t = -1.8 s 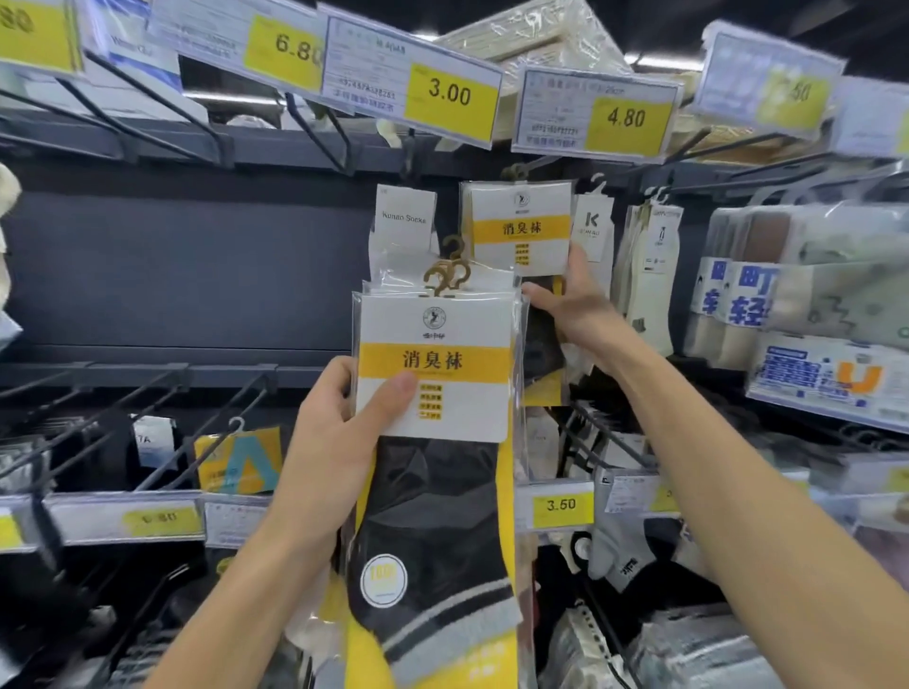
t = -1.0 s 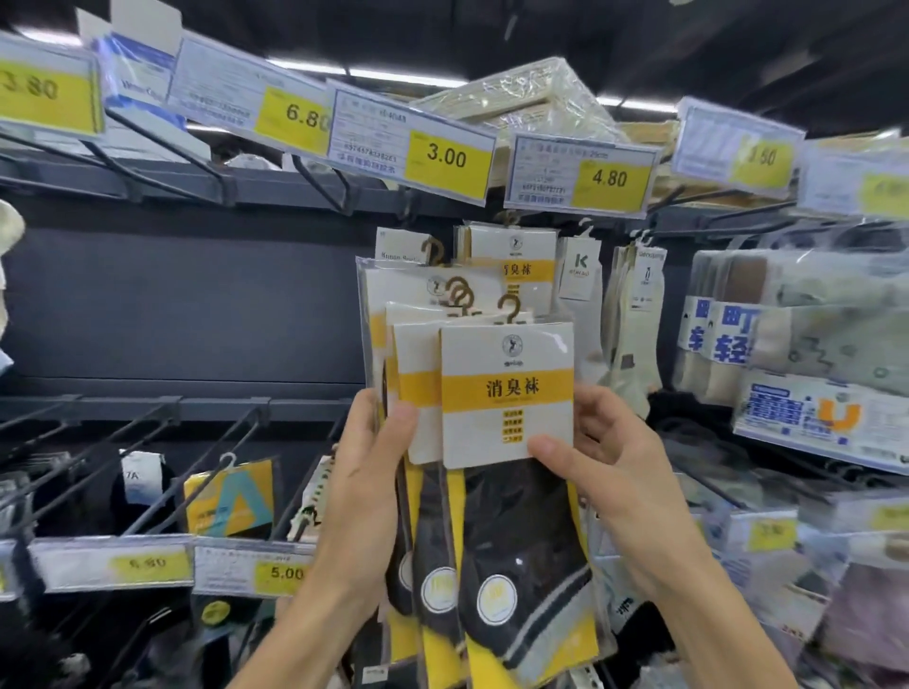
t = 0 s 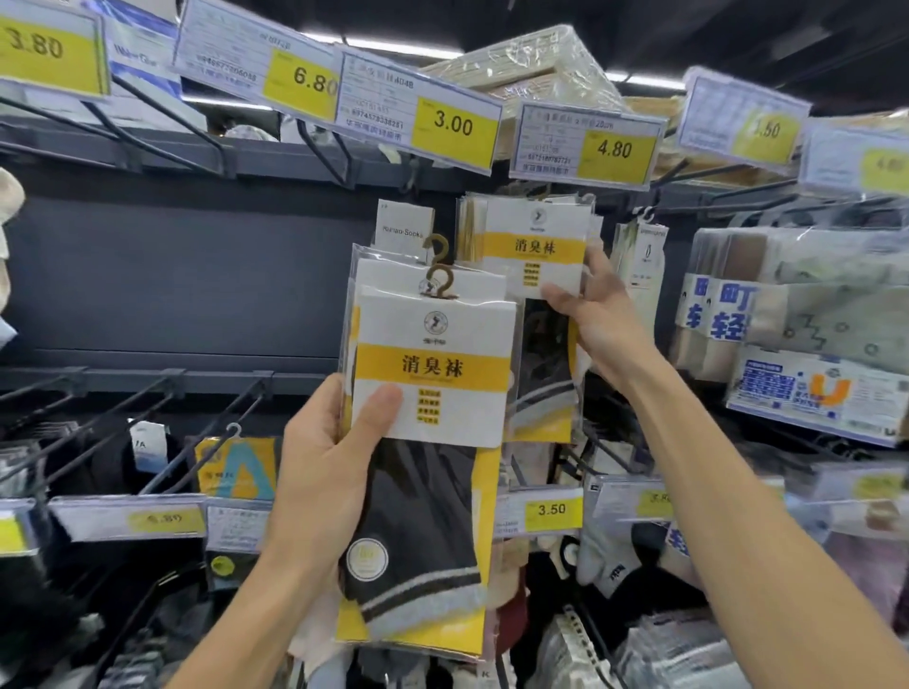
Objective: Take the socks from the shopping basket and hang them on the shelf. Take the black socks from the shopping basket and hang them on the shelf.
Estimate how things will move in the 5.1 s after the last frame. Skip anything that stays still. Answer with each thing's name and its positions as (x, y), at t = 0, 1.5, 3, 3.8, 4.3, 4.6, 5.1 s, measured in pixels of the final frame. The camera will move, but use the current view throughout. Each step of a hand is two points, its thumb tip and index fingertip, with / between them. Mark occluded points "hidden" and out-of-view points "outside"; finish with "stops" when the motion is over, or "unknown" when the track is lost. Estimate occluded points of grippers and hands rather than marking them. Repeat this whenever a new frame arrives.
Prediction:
yellow-and-white sock packs: (426, 455) (545, 345) hidden hidden hidden hidden hidden
left hand: (387, 383)/(402, 379) (444, 422)/(440, 457) outside outside outside outside outside
right hand: (546, 289)/(554, 250) (567, 292)/(583, 262) unknown

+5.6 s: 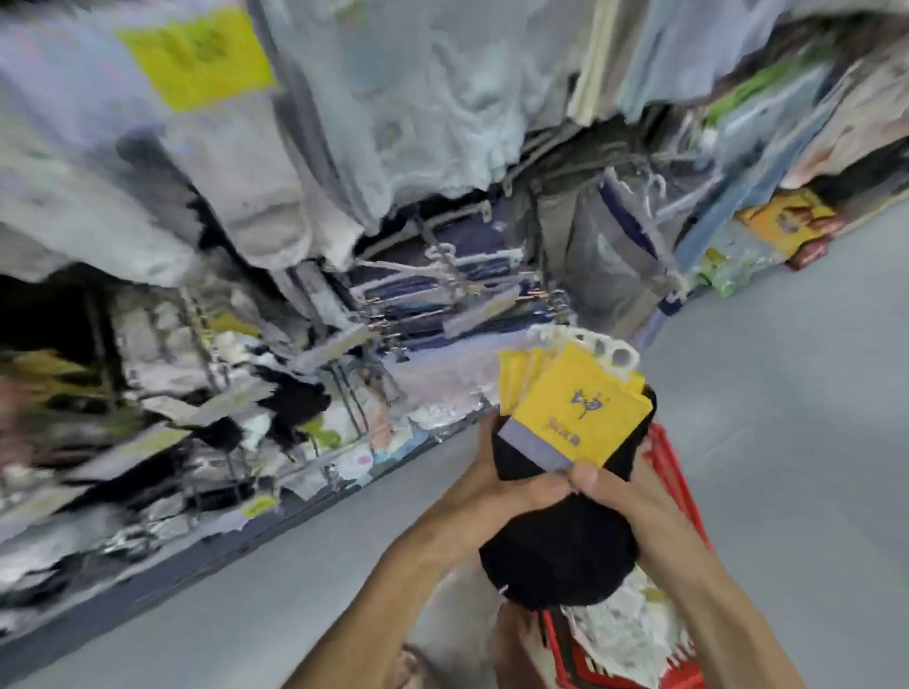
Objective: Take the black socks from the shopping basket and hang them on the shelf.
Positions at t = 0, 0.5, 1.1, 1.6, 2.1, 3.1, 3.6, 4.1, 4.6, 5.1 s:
black socks with yellow labels: (568, 483) hidden outside (143, 597) (198, 532) (137, 548) (137, 555) (146, 548) (151, 540) (152, 540)

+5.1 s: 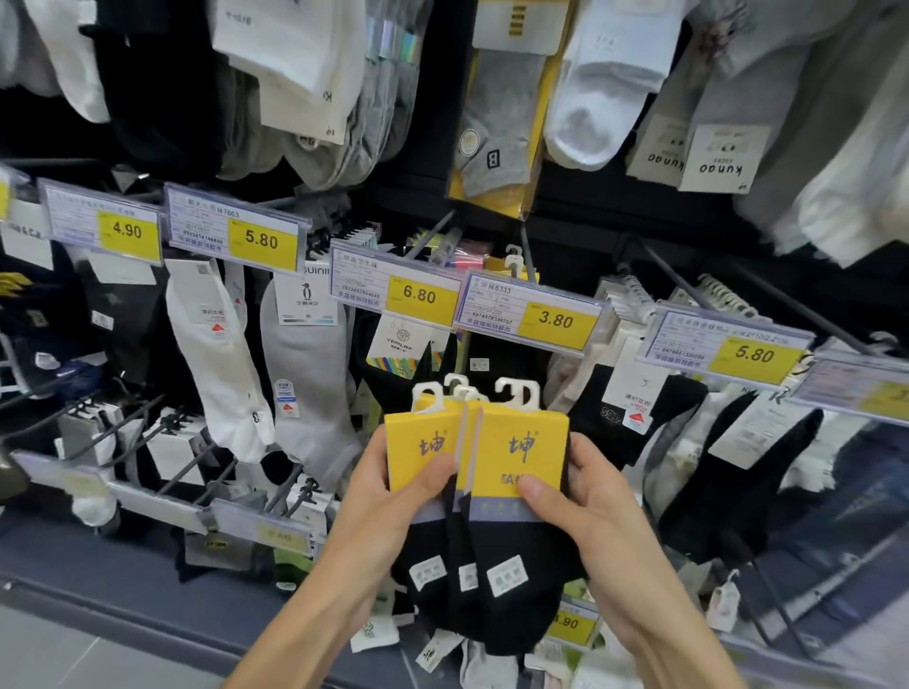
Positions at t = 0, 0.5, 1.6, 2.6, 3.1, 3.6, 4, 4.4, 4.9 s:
black socks with yellow labels: (480, 519) (436, 502) (446, 511) (454, 502) (408, 489) (424, 461) (426, 466) (441, 483) (516, 401)
left hand: (461, 457)/(437, 426) (433, 455)/(424, 427) (453, 440)/(439, 418) (417, 431)/(411, 415) (380, 407)/(386, 413) (394, 426)/(407, 428) (396, 417)/(410, 421) (416, 413)/(431, 438) (474, 475)/(472, 470)
right hand: (521, 484)/(517, 444) (535, 351)/(545, 315) (501, 399)/(511, 374) (472, 493)/(488, 453) (540, 365)/(552, 328) (521, 345)/(547, 292) (512, 336)/(513, 299) (435, 480)/(455, 417) (534, 357)/(545, 321)

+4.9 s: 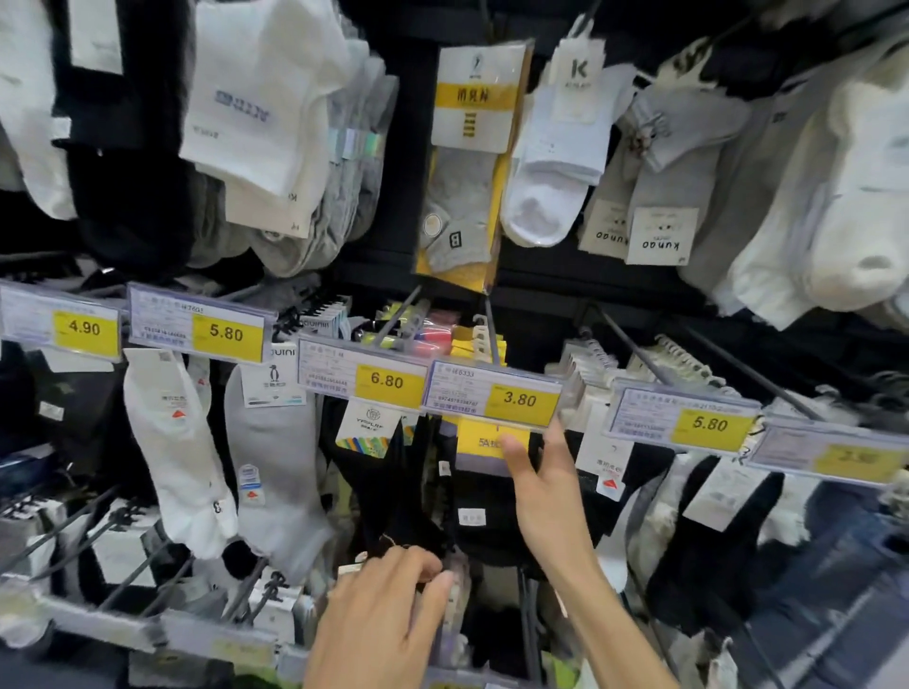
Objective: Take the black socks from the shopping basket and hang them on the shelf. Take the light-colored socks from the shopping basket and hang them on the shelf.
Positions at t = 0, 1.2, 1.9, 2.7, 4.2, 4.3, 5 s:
black socks with yellow labels: (490, 476) hidden hidden hidden hidden hidden (490, 452)

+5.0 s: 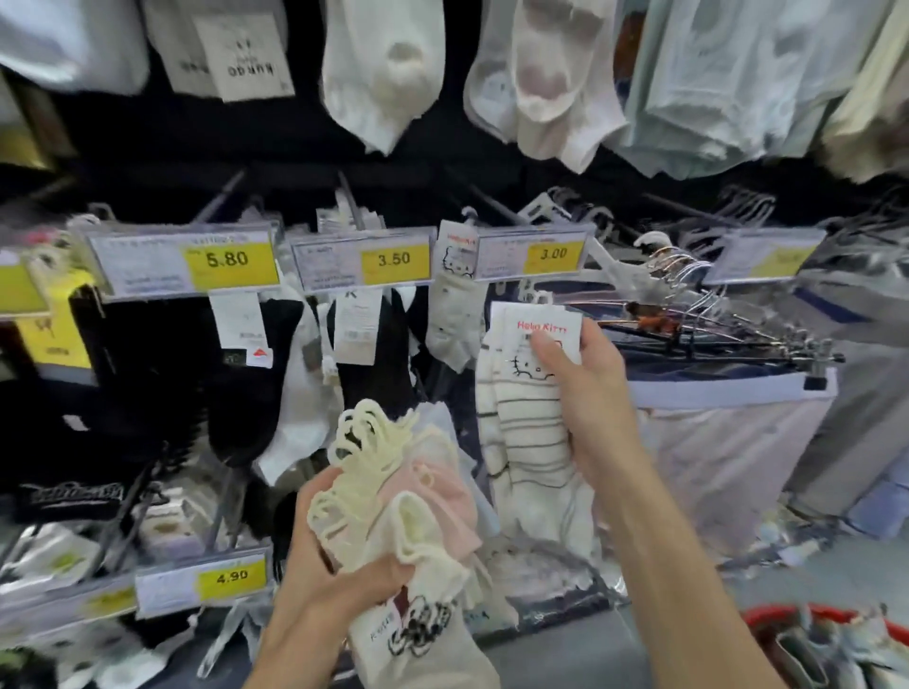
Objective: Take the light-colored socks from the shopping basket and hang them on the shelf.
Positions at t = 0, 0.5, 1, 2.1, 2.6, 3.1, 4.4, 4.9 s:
striped Hello Kitty socks: (533, 419) (488, 361) (455, 319) (457, 309) stops
bunch of pastel socks: (412, 547) (383, 540) (356, 534) (248, 574) (165, 492) hidden outside outside

